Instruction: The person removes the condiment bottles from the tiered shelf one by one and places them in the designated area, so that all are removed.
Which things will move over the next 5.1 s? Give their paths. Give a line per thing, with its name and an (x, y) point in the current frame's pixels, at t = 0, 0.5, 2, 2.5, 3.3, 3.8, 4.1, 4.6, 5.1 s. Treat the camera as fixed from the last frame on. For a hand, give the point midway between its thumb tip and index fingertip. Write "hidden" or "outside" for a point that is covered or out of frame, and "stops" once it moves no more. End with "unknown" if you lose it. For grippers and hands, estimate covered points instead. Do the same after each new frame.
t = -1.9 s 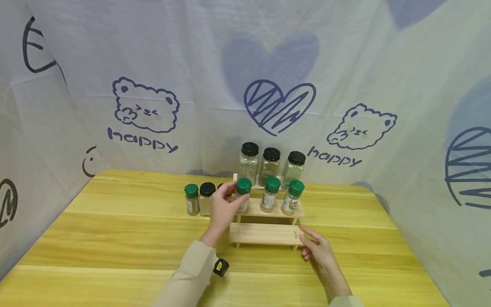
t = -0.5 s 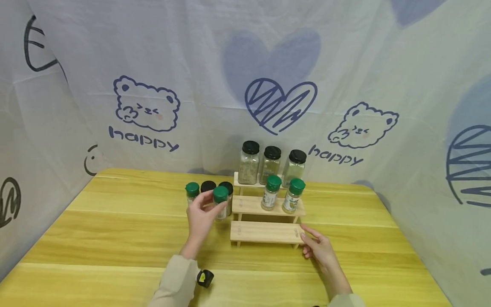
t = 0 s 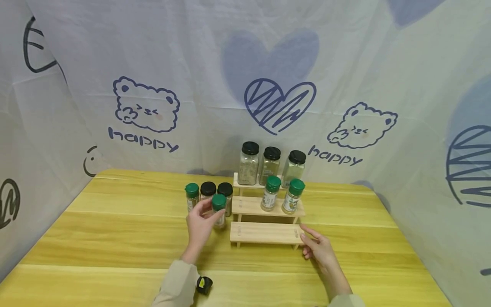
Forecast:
left hand: (219, 202) (221, 205) (218, 199) (218, 197) (230, 193) (242, 193) (247, 191) (254, 188) (261, 187)

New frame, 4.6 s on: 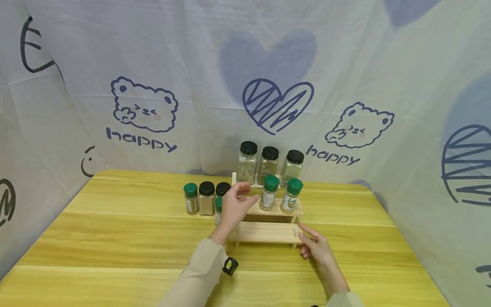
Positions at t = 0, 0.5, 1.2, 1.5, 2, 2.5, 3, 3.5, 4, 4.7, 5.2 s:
green-lidded spice jar: (269, 193) (269, 193) (269, 193) (269, 193) (269, 193) (269, 193) (267, 194) (258, 197) (246, 199) (231, 198) (221, 196)
left hand: (253, 188) (260, 187) (267, 187) (268, 186) (271, 182) (272, 181) (269, 182) (260, 185) (249, 188) (233, 186) (223, 186)

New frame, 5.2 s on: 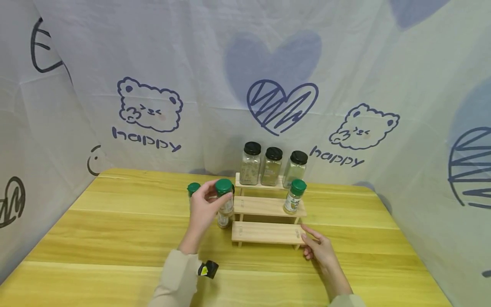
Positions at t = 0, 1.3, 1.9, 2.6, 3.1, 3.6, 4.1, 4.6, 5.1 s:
green-lidded spice jar: (225, 196) (210, 207) (211, 211) stops
left hand: (227, 185) (213, 195) (213, 200) (213, 201) (211, 201) (209, 198) (209, 194) (221, 193) (234, 193)

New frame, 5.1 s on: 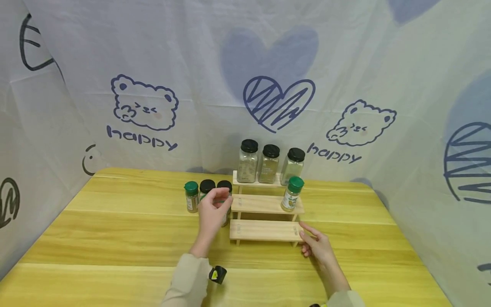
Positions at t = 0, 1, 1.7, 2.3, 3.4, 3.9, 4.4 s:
green-lidded spice jar: (292, 194) (292, 194) (292, 194) (292, 194) (292, 194) (287, 196) (279, 201)
left hand: (231, 192) (256, 186) (269, 181) (286, 182) (293, 184) (287, 185) (280, 188)

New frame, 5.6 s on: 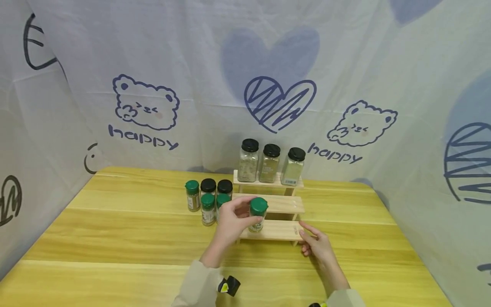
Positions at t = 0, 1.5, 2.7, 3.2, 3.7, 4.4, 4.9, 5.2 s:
green-lidded spice jar: (257, 215) (204, 221) (192, 209) stops
left hand: (258, 204) (206, 211) (194, 199) (192, 198) (189, 199) (209, 201) (219, 198) (224, 195)

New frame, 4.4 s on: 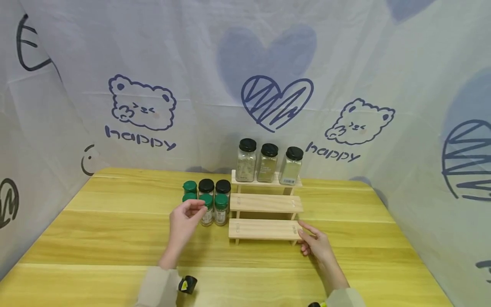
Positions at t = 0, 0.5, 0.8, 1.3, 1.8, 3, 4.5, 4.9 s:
left hand: (207, 202) (217, 199) (222, 195) (228, 186) (234, 174) (243, 147) stops

